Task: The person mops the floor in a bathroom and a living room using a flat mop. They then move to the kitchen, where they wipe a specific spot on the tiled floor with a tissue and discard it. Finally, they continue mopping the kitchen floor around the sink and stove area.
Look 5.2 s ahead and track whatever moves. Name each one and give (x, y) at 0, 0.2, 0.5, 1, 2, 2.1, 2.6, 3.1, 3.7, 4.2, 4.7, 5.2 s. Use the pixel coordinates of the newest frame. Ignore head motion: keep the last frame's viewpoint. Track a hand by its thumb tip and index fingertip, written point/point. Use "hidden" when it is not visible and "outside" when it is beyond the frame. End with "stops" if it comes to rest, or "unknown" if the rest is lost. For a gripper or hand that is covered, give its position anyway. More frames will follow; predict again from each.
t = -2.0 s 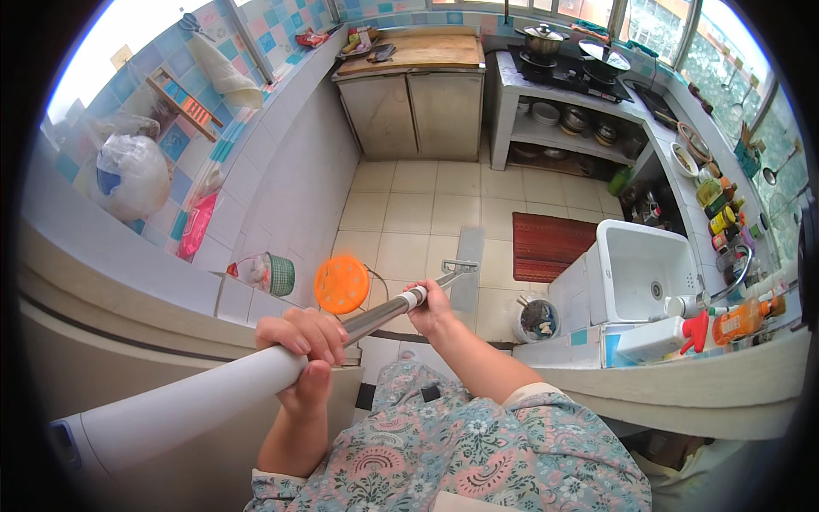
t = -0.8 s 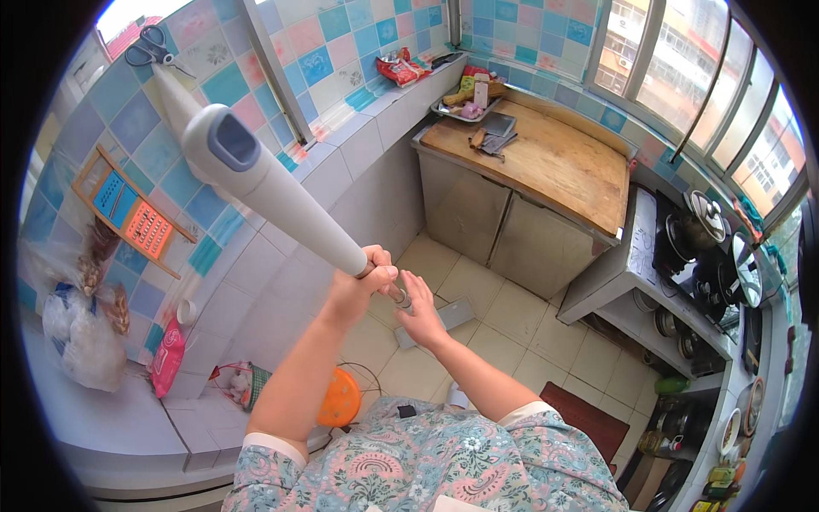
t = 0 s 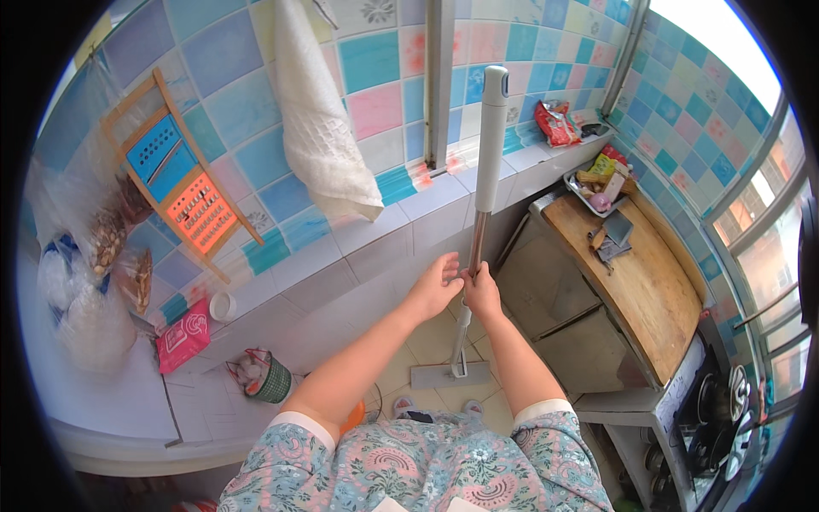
flat mop with grey handle: (477, 250) (471, 235) (477, 227) (486, 221) (529, 240) stops
left hand: (459, 279)/(455, 256) (422, 297)/(419, 280) (331, 333)/(331, 323) (274, 341)/(276, 332) (258, 360)/(259, 351) (203, 363)/(202, 356) (187, 322)/(182, 324) (179, 335)/(181, 336) (198, 355)/(186, 350) (201, 353)/(190, 345) (195, 347)/(190, 338) (197, 342)/(192, 334)
right hand: (464, 272)/(473, 272) (460, 256)/(469, 253) (467, 251)/(480, 228) (478, 236)/(483, 231) (403, 314)/(395, 305) (359, 351)/(348, 341) (221, 363)/(207, 351) (194, 333)/(188, 330) (186, 335)/(185, 332) (173, 333)/(167, 329) (170, 329)/(166, 323) (169, 305)/(167, 302)

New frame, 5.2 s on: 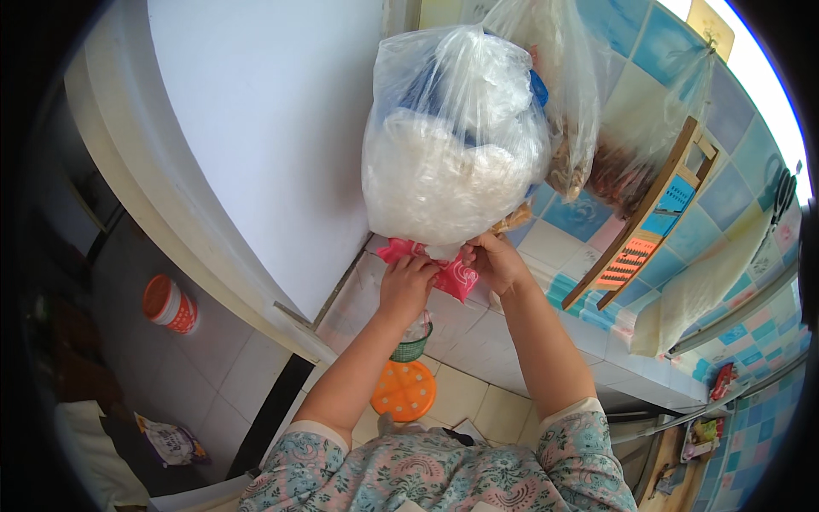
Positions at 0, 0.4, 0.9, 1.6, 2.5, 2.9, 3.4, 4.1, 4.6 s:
white tissue: (444, 251) (488, 277) (479, 266) (529, 287) (575, 423) outside outside outside outside
pink pack of wipes: (431, 266) (434, 265) (438, 267) (441, 270) (452, 269) (452, 269) (452, 269) hidden hidden
left hand: (433, 279)/(437, 269) (433, 280)/(440, 268) (467, 276)/(464, 269) (456, 264)/(459, 258) (568, 405)/(579, 395) outside outside outside outside
right hand: (470, 238)/(467, 233) (529, 291)/(526, 296) (512, 271)/(511, 265) (577, 290)/(574, 282) (611, 404)/(607, 400) outside outside outside outside

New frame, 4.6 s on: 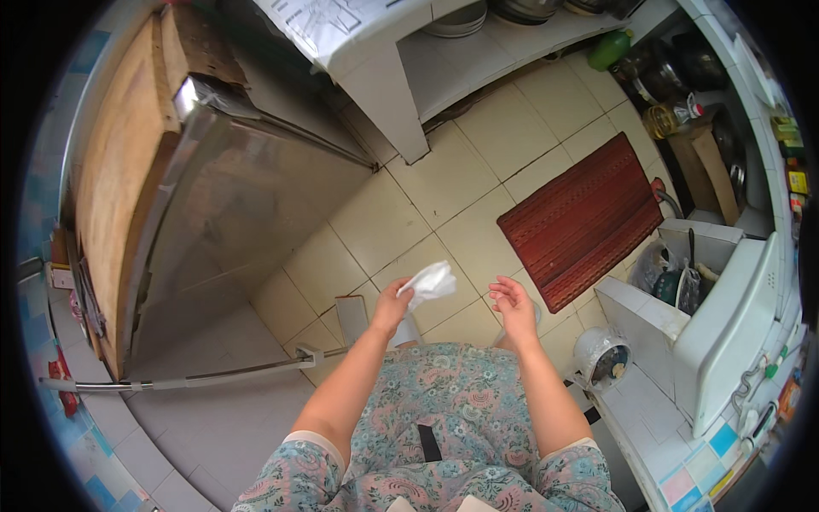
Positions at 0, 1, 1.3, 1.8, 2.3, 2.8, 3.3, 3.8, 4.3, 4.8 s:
white tissue: (430, 282) (406, 217) (432, 203) (443, 206) (449, 223) (437, 208) (455, 214) (443, 212) (458, 215) (459, 211)
left hand: (411, 288)/(411, 280) (425, 231)/(415, 219) (448, 218)/(439, 207) (448, 218)/(446, 207) (444, 219)/(444, 213) (430, 206)/(431, 201) (444, 224)/(452, 213) (438, 221)/(442, 214) (448, 228)/(456, 216) (450, 223)/(457, 213)
right hand: (497, 295)/(498, 277) (493, 233)/(487, 229) (496, 228)/(489, 225) (507, 224)/(502, 221) (507, 226)/(502, 223) (510, 227)/(505, 225) (475, 211)/(475, 195) stops

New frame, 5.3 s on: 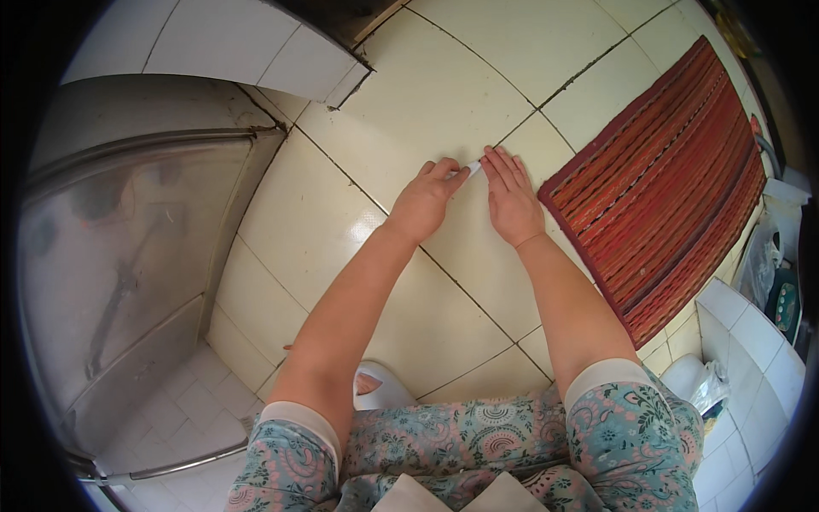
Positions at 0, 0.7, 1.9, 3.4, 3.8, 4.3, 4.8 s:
white tissue: (468, 169) (455, 214) hidden hidden hidden hidden hidden
left hand: (438, 193)/(463, 169) (447, 222)/(447, 214) (304, 248)/(303, 241) (288, 124)/(287, 117) (303, 131)/(299, 124) (287, 133)/(291, 126) (288, 135)/(291, 133)

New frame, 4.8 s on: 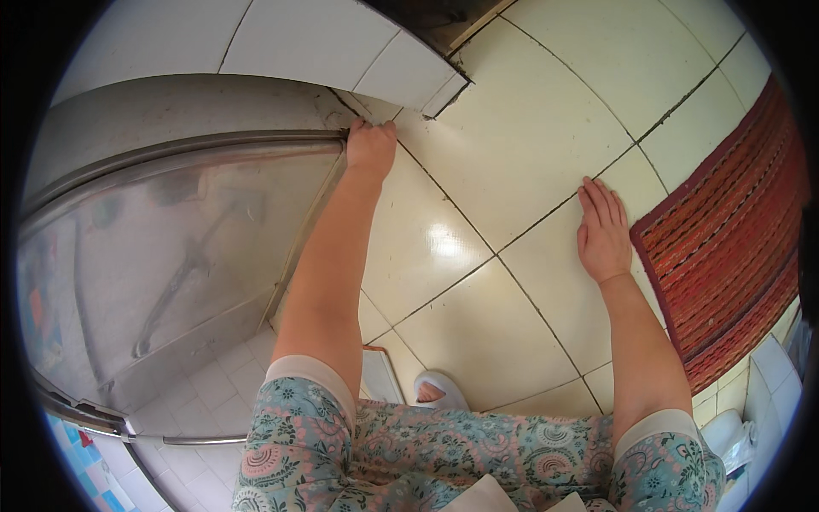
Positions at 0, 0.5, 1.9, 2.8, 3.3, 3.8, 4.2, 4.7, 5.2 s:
white tissue: hidden hidden hidden (484, 200) (673, 312) (732, 396) (727, 493) (736, 473) (736, 473)
left hand: (379, 136)/(382, 134) (378, 140)/(377, 133) (383, 121)/(380, 120) (460, 216)/(468, 190) (670, 325)/(674, 307) (679, 356)/(689, 341) (667, 326)/(672, 318) (643, 316)/(649, 308) (616, 319)/(622, 310)
right hand: (590, 224)/(585, 188) (593, 221)/(586, 186) (593, 222)/(587, 187) (586, 221)/(583, 190) (675, 364)/(687, 306) (734, 410)/(741, 396) unknown

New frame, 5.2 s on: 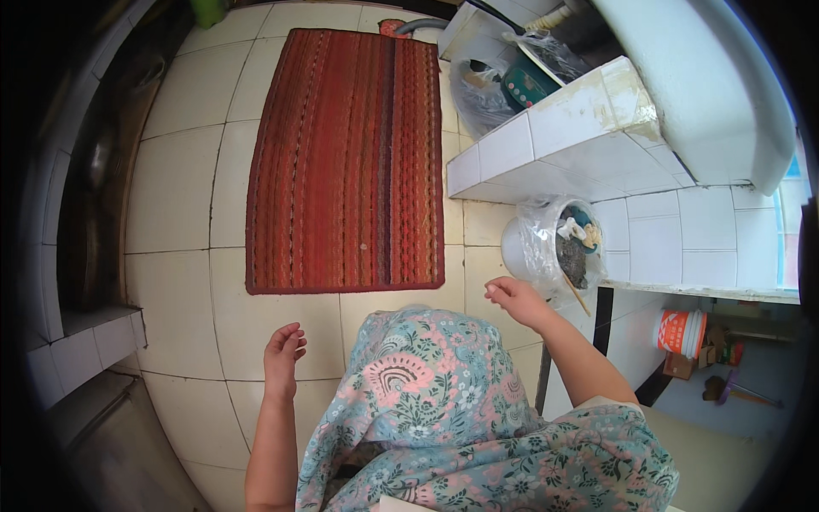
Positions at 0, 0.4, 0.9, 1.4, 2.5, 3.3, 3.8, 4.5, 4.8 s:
red striped floor mat: (348, 160) (348, 160) (348, 160) (344, 154) (113, 346) (175, 345) (67, 393) hidden hidden
wooden chopsticks: (575, 293) (578, 267) (570, 270) (570, 286) hidden hidden hidden hidden hidden
left hand: (295, 335)/(298, 326) (301, 327)/(305, 318) (311, 298)/(296, 298) (290, 248)/(294, 256) unknown
right hand: (498, 283)/(497, 281) (598, 276)/(592, 279) (589, 275)/(586, 277) (485, 265)/(490, 231) (291, 250)/(301, 242) (278, 358)/(287, 340) (431, 466)/(417, 458) unknown

